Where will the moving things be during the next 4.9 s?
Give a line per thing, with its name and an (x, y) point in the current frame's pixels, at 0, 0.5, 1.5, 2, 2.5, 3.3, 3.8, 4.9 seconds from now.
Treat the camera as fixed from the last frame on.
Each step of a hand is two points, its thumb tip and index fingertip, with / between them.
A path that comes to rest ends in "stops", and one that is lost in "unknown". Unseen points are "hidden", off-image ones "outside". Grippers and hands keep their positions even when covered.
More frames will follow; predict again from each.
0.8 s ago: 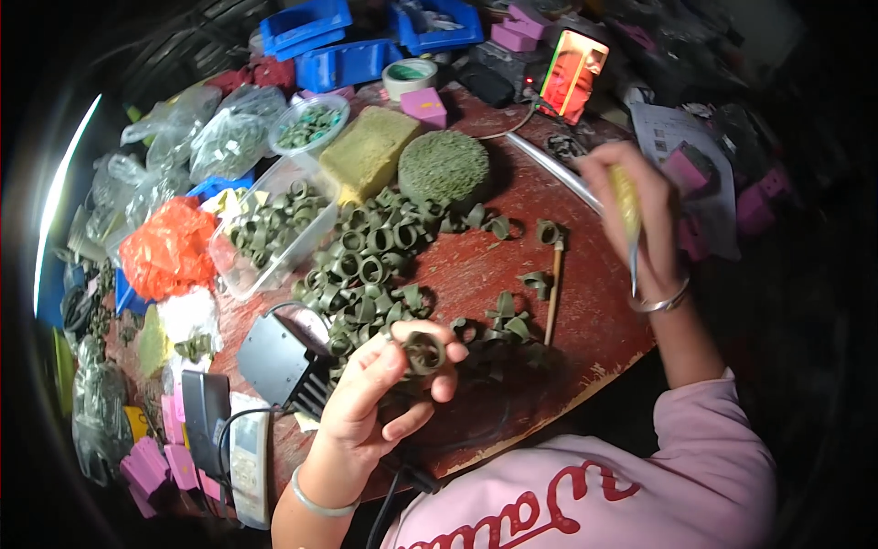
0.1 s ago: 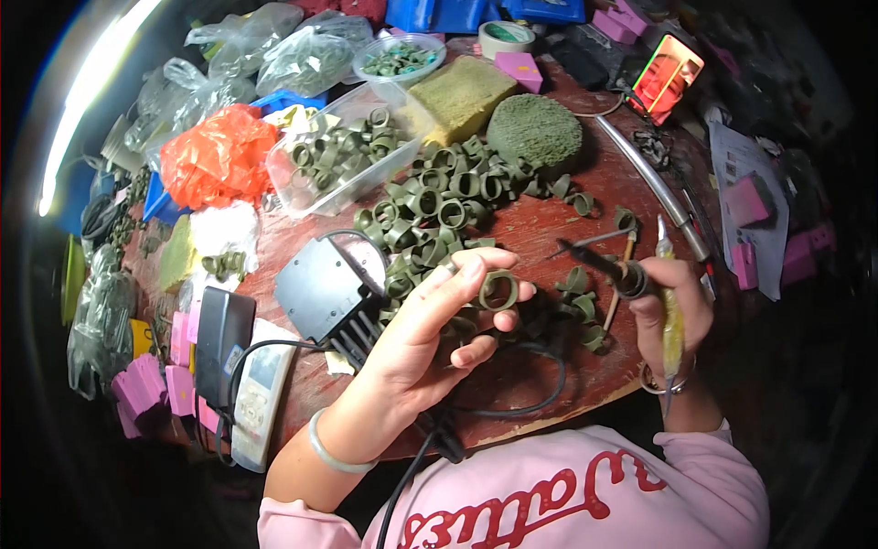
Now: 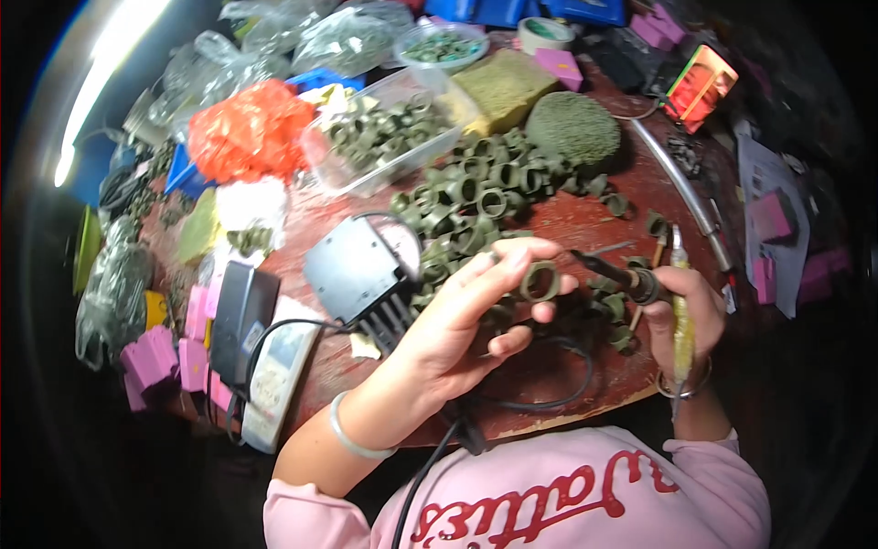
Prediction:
black soldering iron: (631, 280) (608, 284) (606, 281) (606, 283) stops
yellow-handled carving tool: (682, 327) (663, 323) stops
right hand: (635, 305)/(650, 277) (615, 308)/(635, 281) stops

